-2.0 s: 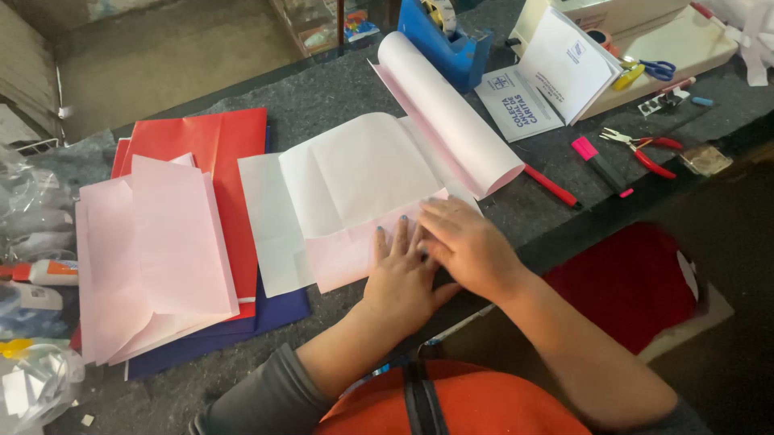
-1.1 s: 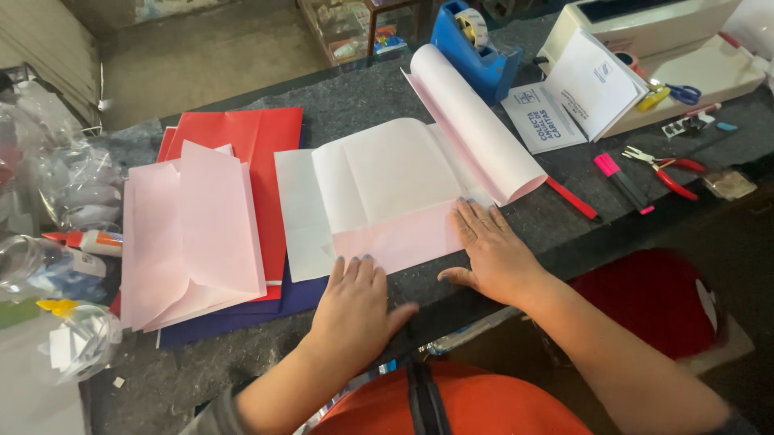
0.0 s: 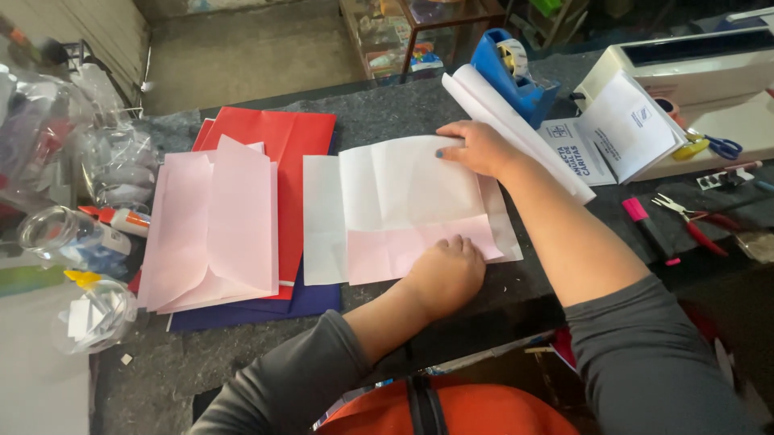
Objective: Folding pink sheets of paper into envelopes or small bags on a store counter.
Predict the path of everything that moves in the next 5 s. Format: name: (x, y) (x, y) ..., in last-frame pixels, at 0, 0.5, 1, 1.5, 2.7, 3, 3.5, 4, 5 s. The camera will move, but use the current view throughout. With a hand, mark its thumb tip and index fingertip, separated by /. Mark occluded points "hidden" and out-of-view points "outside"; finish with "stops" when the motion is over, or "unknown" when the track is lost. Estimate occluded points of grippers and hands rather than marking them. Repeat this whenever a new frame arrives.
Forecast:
pink paper sheet folded with two flaps: (417, 209) (420, 242) (423, 243) (425, 239) (427, 261) (422, 260) (426, 258) stops
left hand: (468, 271)/(463, 258) (491, 293)/(478, 261) (486, 290)/(484, 240) (487, 290)/(468, 224) (449, 258)/(447, 221) (437, 254)/(439, 236) (446, 266)/(453, 249) stops
right hand: (440, 156)/(439, 133) (465, 177)/(460, 160) (456, 171)/(456, 159) (461, 177)/(467, 170) (480, 254)/(477, 243) (498, 302)/(494, 287) (491, 304)/(497, 278) (492, 306)/(501, 281) (493, 306)/(503, 277)

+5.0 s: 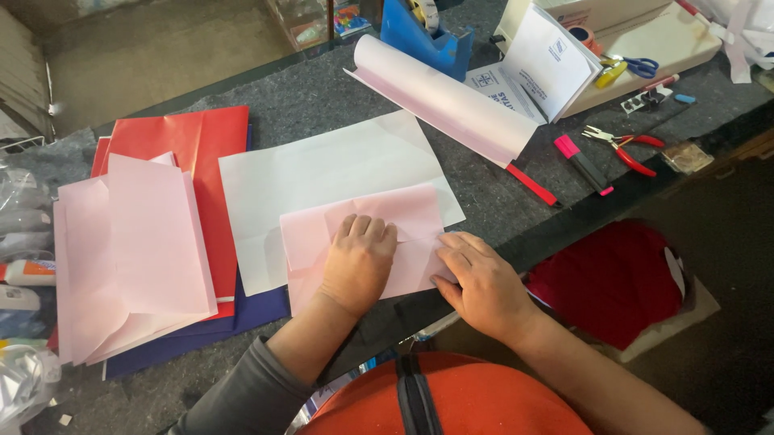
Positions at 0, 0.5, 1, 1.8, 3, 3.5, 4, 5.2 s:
left hand: (387, 248)/(390, 233) (388, 246)/(389, 233) (385, 253)/(394, 237) (424, 228)/(412, 190) (338, 239)/(296, 201) (346, 243)/(297, 200) (325, 250)/(294, 214) (292, 236)/(296, 250)
right hand: (437, 280)/(441, 249) (431, 254)/(427, 241) (431, 250)/(425, 230) (434, 250)/(426, 229) (462, 235)/(465, 230) (397, 301)/(399, 243) (415, 297)/(423, 239) (414, 291)/(422, 235)

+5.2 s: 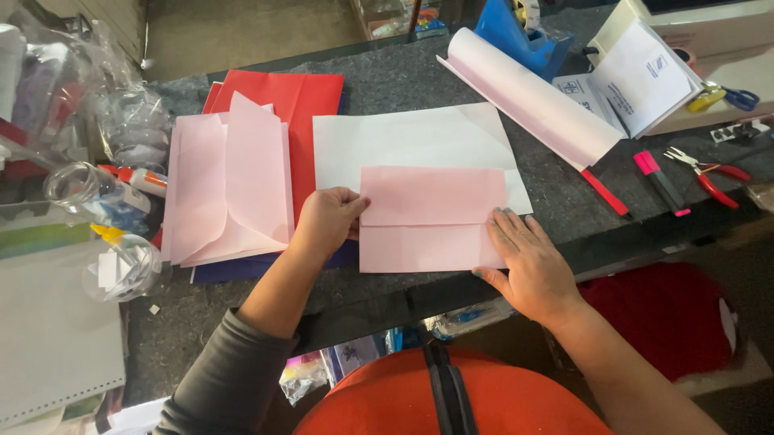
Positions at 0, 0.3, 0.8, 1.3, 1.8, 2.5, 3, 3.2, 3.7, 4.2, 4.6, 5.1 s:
left hand: (369, 198)/(369, 211) (368, 198)/(369, 212) (370, 201)/(365, 216) (369, 199)/(366, 212) (368, 198)/(365, 214) (370, 201)/(357, 208) (370, 203)/(353, 209) (370, 203)/(353, 209) (363, 205)/(355, 200) (443, 264)/(438, 223) (438, 271)/(417, 220) (440, 274)/(428, 254)
right hand: (476, 269)/(493, 219) (477, 270)/(493, 219) (478, 270)/(493, 220) (482, 267)/(490, 229) (484, 266)/(492, 227) (470, 264)/(480, 221) (470, 268)/(481, 228) (467, 267)/(476, 233) (453, 272)/(436, 218) (453, 270)/(443, 220) (456, 263)/(439, 219) (369, 256)/(362, 204)

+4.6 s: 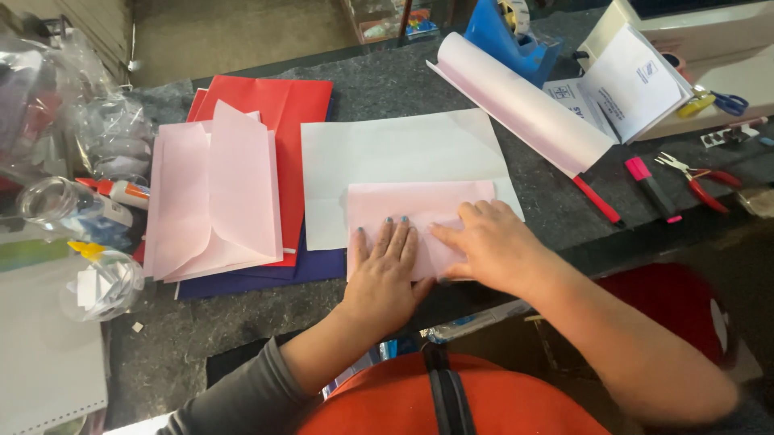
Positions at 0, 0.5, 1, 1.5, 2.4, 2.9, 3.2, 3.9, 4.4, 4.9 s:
left hand: (430, 281)/(408, 228) (432, 284)/(420, 263) (435, 285)/(417, 249) (434, 283)/(412, 230) (418, 226)/(387, 175) (391, 262)/(367, 180) (357, 284)/(359, 181) (358, 291)/(361, 182) (356, 288)/(360, 180) (394, 257)/(380, 172)
right hand: (448, 273)/(431, 227) (360, 266)/(352, 213) (355, 245)/(354, 190) (413, 236)/(424, 179) (435, 236)/(463, 177) (448, 254)/(476, 184) (448, 257)/(475, 184) (450, 258)/(477, 181) (400, 305)/(406, 228) (399, 305)/(408, 228)

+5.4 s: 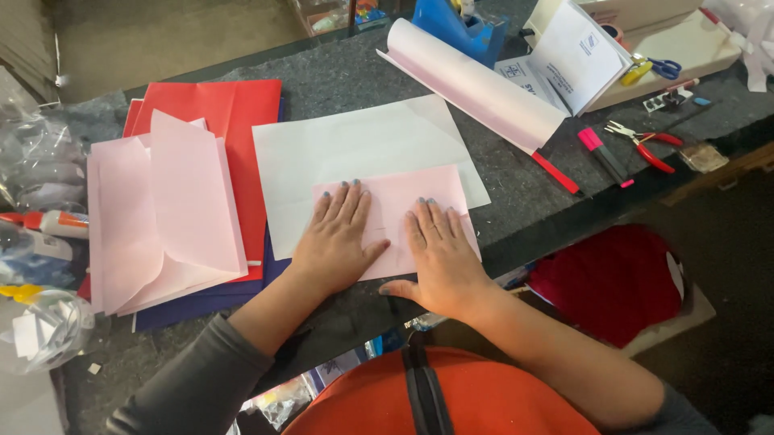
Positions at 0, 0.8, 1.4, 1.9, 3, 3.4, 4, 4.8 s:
pink paper sheet folded with two flaps: (394, 225) (387, 226) (384, 238) (315, 281) outside (141, 181) (159, 215) (159, 215)
left hand: (385, 242)/(362, 191) (387, 246)/(334, 183) (335, 198)/(324, 185) (307, 255)/(313, 235) outside (83, 96)/(109, 69) (253, 212)/(212, 155) (412, 255)/(389, 199)
right hand: (386, 288)/(411, 214) (408, 285)/(451, 211) (412, 237)/(434, 162) (392, 210)/(380, 179) (426, 233)/(428, 192) (447, 242)/(450, 206) (465, 220)/(476, 191) (464, 201)/(491, 168)

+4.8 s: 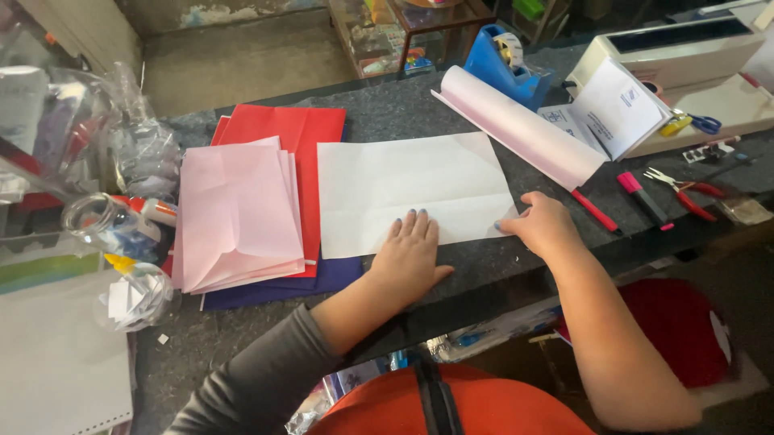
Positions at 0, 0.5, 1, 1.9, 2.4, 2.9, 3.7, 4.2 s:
pink paper sheet with white back: (415, 196) (411, 196) (430, 211) (415, 230) (412, 234) (411, 234) (430, 229) (443, 229)
left hand: (450, 271)/(431, 219) (463, 254)/(444, 239) (442, 259)/(445, 237) (387, 277)/(382, 301) (417, 194)/(391, 187) (417, 204)/(389, 183) (435, 181)/(436, 180) (447, 182)/(440, 182)
right hand: (500, 227)/(527, 199) (510, 209)/(524, 198) (549, 231)/(543, 190) (481, 202)/(485, 208) (465, 207)/(477, 210) (462, 207)/(480, 211) (479, 169)/(479, 160) (486, 169)/(481, 168)

